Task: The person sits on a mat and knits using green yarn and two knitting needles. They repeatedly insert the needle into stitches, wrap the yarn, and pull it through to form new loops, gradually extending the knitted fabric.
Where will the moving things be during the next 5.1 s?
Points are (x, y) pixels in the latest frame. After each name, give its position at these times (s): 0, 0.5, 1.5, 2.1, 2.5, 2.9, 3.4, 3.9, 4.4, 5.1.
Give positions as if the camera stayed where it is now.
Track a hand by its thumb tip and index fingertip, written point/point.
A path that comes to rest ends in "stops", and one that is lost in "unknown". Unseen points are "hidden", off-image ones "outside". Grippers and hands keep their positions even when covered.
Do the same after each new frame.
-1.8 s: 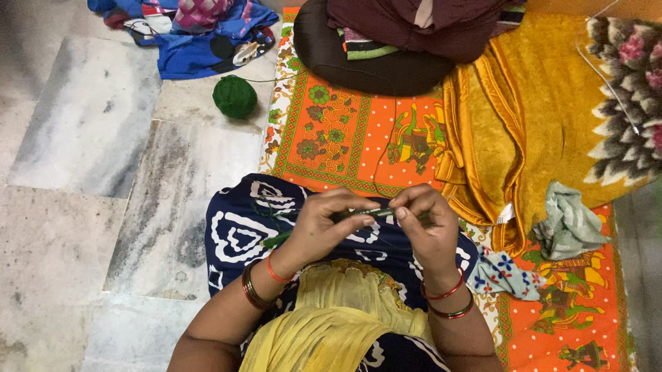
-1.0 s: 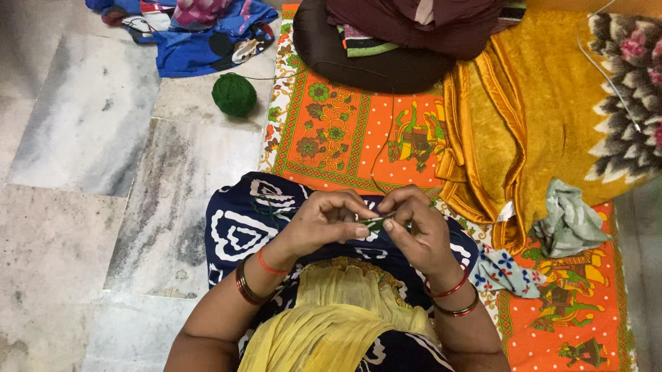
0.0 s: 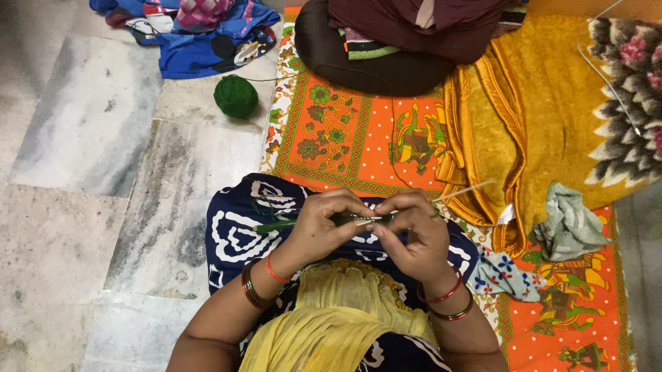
green knitted strip: (346, 218) (362, 219) (335, 225) (334, 222) (338, 217) (342, 220) (332, 225) (338, 220) (353, 227) (338, 227)
metal knitting needle: (319, 222) (331, 229) (314, 226) (317, 224) (313, 222) (322, 224) (320, 226) (313, 227) (325, 231) (316, 233)
metal knitting needle: (430, 202) (430, 197) (396, 220) (411, 214) (450, 203) (406, 217) (411, 214) (448, 204) (405, 208) (413, 216)
right hand: (374, 226)/(388, 230) (387, 218)/(400, 224) (361, 242)/(375, 244) (393, 213)/(400, 215) (382, 216)/(394, 225) (370, 237)/(383, 242) (389, 215)/(395, 216) (385, 217)/(396, 226) (379, 232)/(395, 238) (386, 217)/(395, 217)

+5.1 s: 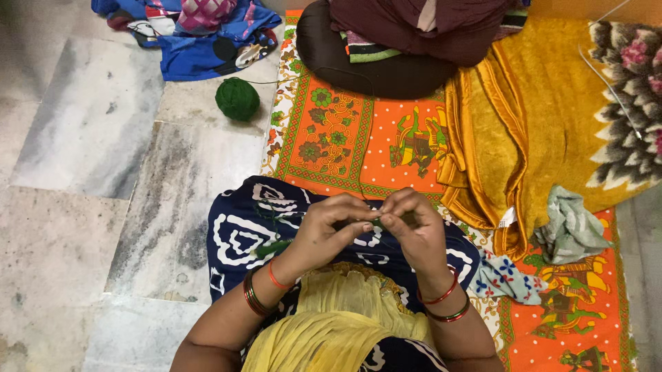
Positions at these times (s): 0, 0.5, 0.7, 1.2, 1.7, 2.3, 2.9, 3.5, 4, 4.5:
metal knitting needle: (414, 217) (434, 210) (452, 208) (406, 221) (414, 217) (405, 222) (413, 217) (429, 204) (432, 199) (431, 207)
left hand: (367, 228)/(376, 216) (367, 227)/(374, 217) (364, 225)/(369, 218) (367, 234)/(367, 224) (370, 223)/(374, 212) (371, 237)/(372, 223) (368, 227)/(368, 217) (367, 230)/(365, 221) (360, 227)/(360, 219) (361, 221)/(366, 212)
right hand: (387, 218)/(396, 218) (400, 217)/(409, 225) (395, 216)/(407, 224) (374, 246)/(388, 250) (392, 218)/(402, 221) (368, 242)/(379, 243) (385, 222)/(392, 222) (373, 228)/(387, 232) (382, 221)/(393, 223) (389, 213)/(399, 217)

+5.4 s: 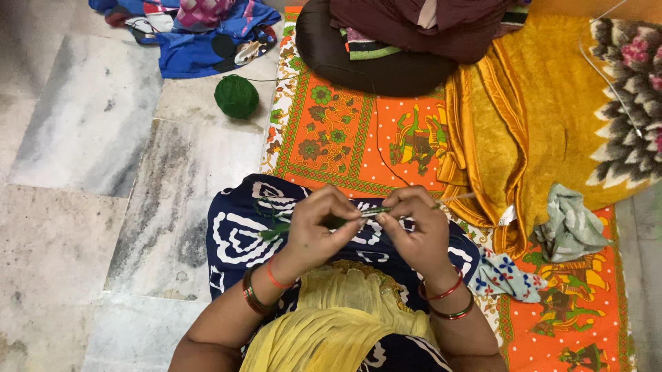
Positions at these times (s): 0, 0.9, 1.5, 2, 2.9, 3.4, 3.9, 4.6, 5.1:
green knitted strip: (334, 221) (337, 228) (358, 222) (336, 224) (359, 207) (340, 225) (363, 202) (351, 200) (339, 217)
metal knitting needle: (318, 224) (316, 230) (328, 232) (319, 232) (321, 224) (336, 222) (352, 214) (349, 200) (339, 228)
metal knitting needle: (424, 204) (404, 219) (429, 203) (409, 215) (400, 224) (354, 225) (393, 214) (354, 211) (345, 224)
left hand: (363, 222)/(356, 218) (371, 235)/(368, 224) (362, 230)/(363, 222) (367, 215)/(373, 198) (354, 204)/(359, 194) (338, 197)/(346, 198) (340, 231)/(346, 224) (341, 217)/(342, 208) (329, 188)/(333, 175)
right hand: (379, 220)/(391, 221) (365, 239)/(376, 240) (383, 222)/(397, 226) (385, 209)/(394, 211) (381, 212)/(389, 217) (358, 208)/(362, 204) (387, 200)/(395, 199) (362, 202)/(359, 200) (342, 223)/(336, 223)

